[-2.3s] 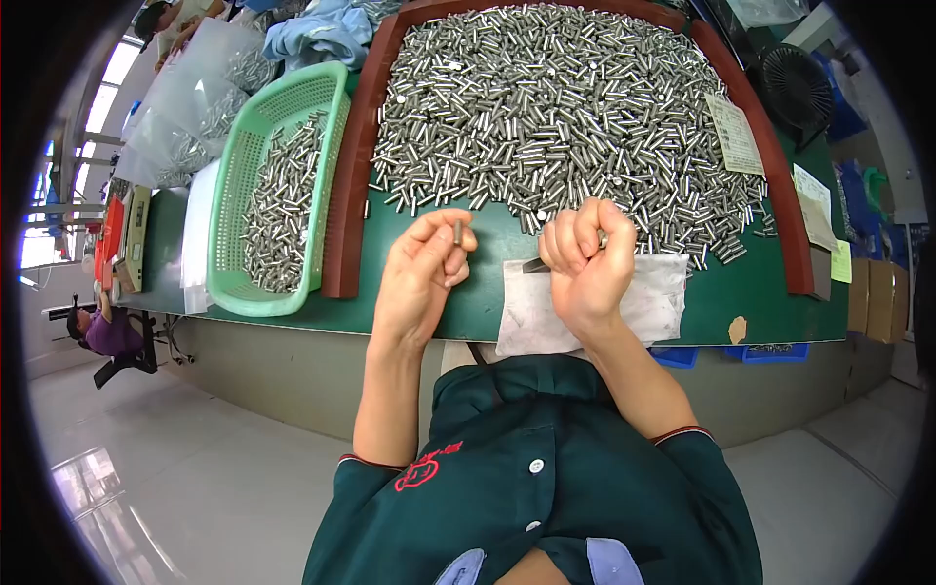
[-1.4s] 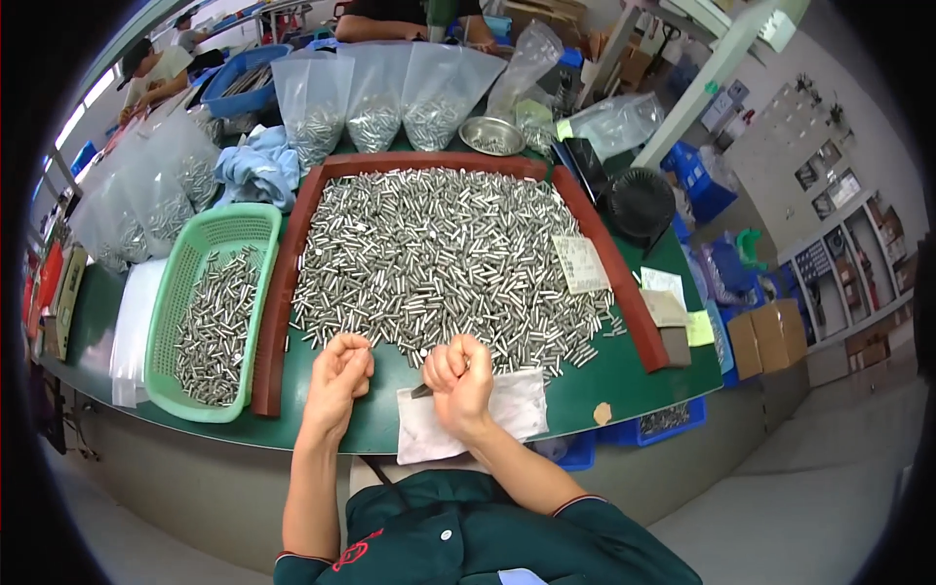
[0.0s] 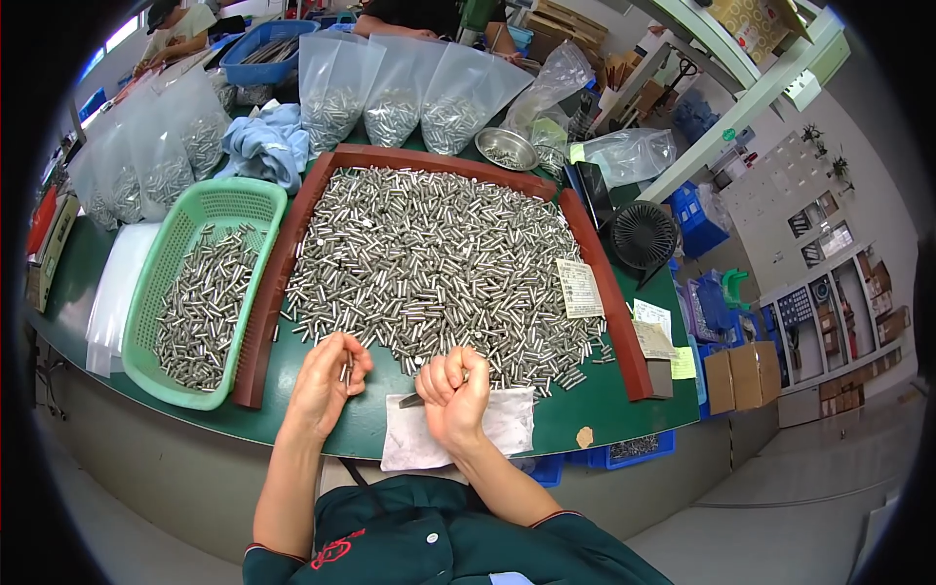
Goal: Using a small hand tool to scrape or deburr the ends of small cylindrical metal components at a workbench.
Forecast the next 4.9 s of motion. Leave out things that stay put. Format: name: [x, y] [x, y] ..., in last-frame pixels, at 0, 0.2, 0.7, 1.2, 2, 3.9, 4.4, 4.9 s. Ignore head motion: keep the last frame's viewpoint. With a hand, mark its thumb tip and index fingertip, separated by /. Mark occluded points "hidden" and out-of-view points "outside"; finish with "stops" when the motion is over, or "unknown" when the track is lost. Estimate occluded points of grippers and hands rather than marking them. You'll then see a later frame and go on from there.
left hand: [340, 338]/[351, 346] [355, 338]/[345, 345] [348, 350]/[344, 349] [338, 358]/[332, 357] [351, 363]/[350, 360] [343, 356]/[341, 363] [351, 359]/[348, 362] [338, 356]/[346, 351]

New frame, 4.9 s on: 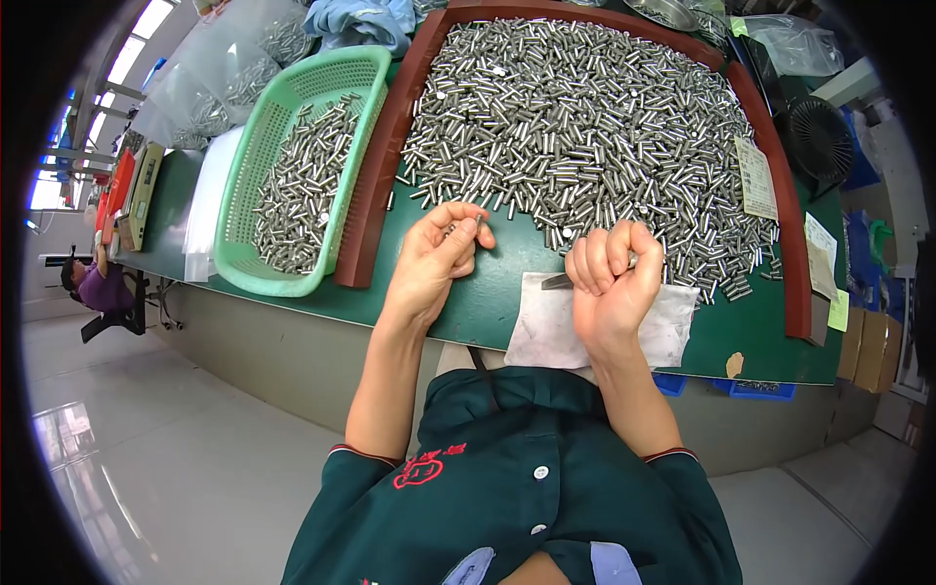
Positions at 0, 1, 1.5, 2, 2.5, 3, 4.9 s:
small steel pin: hidden hidden hidden [480, 215] [486, 208] [481, 215] [530, 285]
left hand: [470, 221]/[481, 216] [468, 233]/[461, 225] [464, 205]/[460, 225] [479, 219]/[465, 216] [489, 220]/[482, 221] [482, 227]/[476, 229] [519, 290]/[511, 288]
right hand: [631, 227]/[619, 268] [612, 229]/[601, 272] [614, 231]/[605, 273] [610, 233]/[602, 275] [632, 221]/[621, 265] unknown

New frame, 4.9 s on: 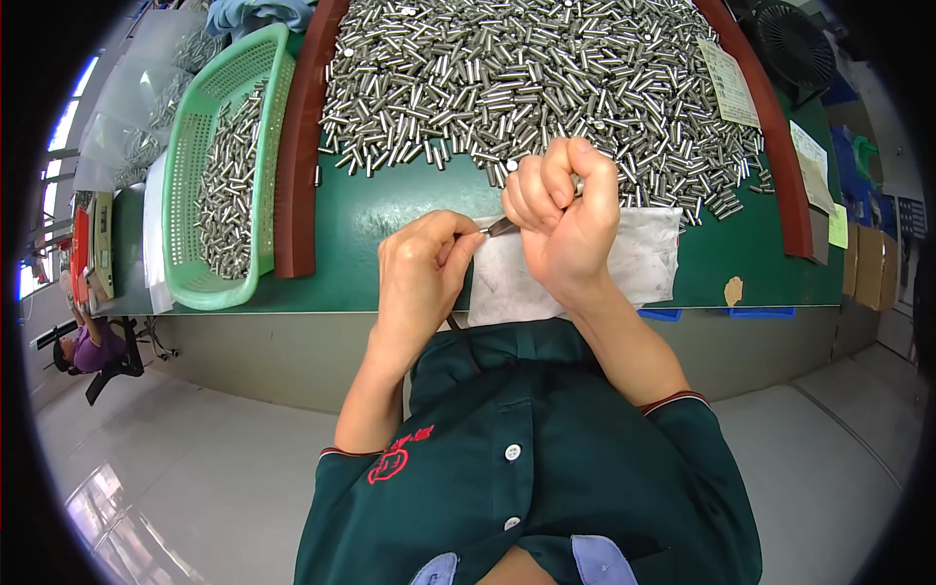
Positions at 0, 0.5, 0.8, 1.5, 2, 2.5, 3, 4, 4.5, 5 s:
small steel pin: [481, 231] [484, 232] [481, 228] [403, 210] hidden hidden hidden hidden hidden hidden
handful of steel pins: hidden hidden hidden [404, 219] hidden hidden hidden [392, 191] stops
left hand: [470, 239]/[459, 239] [472, 239]/[461, 244] [469, 234]/[458, 239] [385, 175]/[400, 188] [418, 163]/[399, 168] [425, 177]/[407, 178] [410, 175]/[411, 182] [411, 185]/[410, 171] stops

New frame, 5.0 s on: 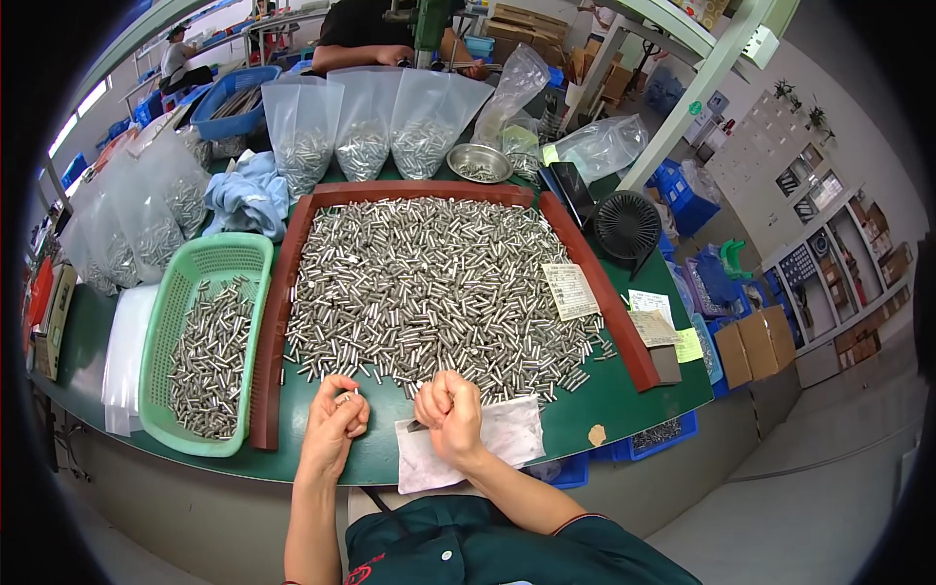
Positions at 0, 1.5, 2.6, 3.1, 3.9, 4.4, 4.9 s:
small steel pin: [357, 392] [366, 400] [402, 431] [402, 430] [395, 437] [373, 419] [374, 416]
handful of steel pins: [341, 398] hidden hidden hidden hidden [351, 425] [354, 423]
left hand: [357, 397]/[350, 388] [361, 402]/[362, 401] [394, 436]/[388, 436] [394, 436]/[388, 436] [391, 442]/[382, 451] [366, 421]/[368, 416] [368, 418]/[368, 410]
right hand: [445, 374]/[443, 408] [445, 375]/[445, 409] [454, 371]/[456, 405] [454, 369]/[454, 404] [421, 395]/[421, 430] [432, 381]/[432, 417] [436, 381]/[436, 419]

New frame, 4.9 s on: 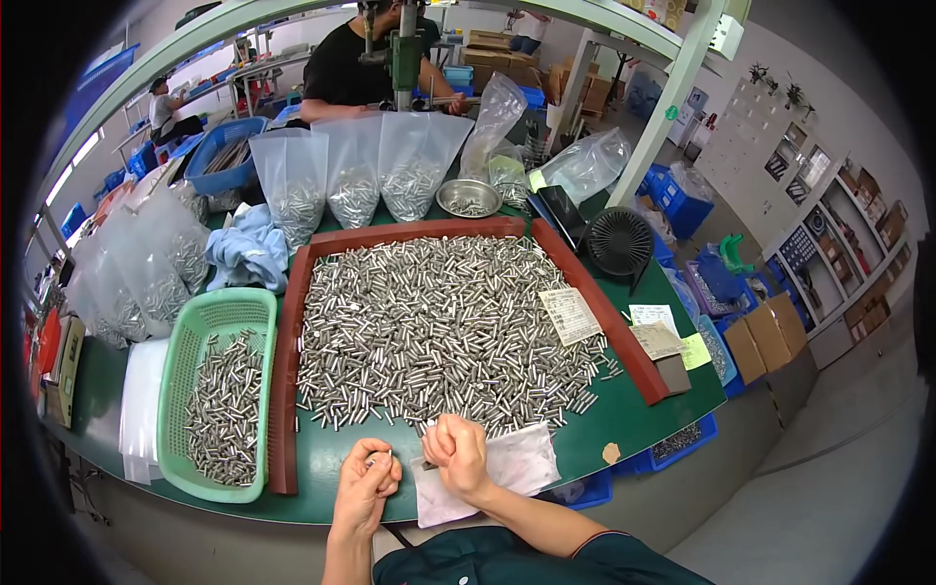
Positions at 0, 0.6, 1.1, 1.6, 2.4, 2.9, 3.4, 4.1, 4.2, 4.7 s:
handful of steel pins: [370, 462] [368, 464] hidden hidden hidden [351, 446] [356, 447] stops
left hand: [384, 457]/[383, 449] [355, 439]/[365, 449] [388, 441]/[375, 436] [393, 428]/[381, 422] [384, 426]/[376, 430] [365, 436]/[366, 427] [373, 442]/[368, 434] stops

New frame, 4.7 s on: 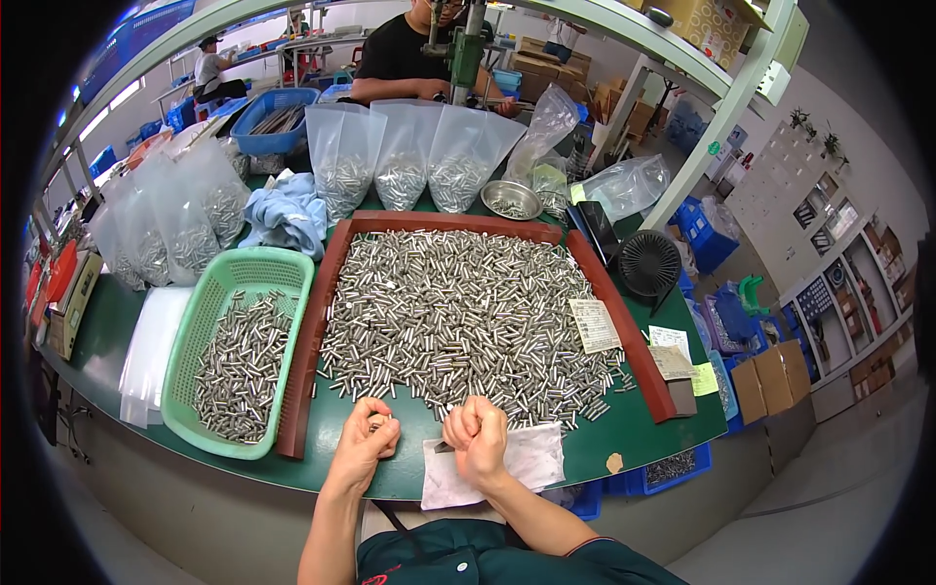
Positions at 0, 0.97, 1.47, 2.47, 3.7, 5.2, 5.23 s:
small steel pin: [392, 418] [427, 453] [427, 452] [427, 451] [393, 430] hidden hidden
handful of steel pins: [374, 426] hidden hidden hidden [373, 439] [237, 379] [237, 379]
left hand: [392, 423]/[383, 416] [422, 456]/[415, 454] [421, 456]/[415, 454] [421, 455]/[414, 455] [388, 434]/[393, 431] [208, 369]/[228, 345] [209, 370]/[229, 346]

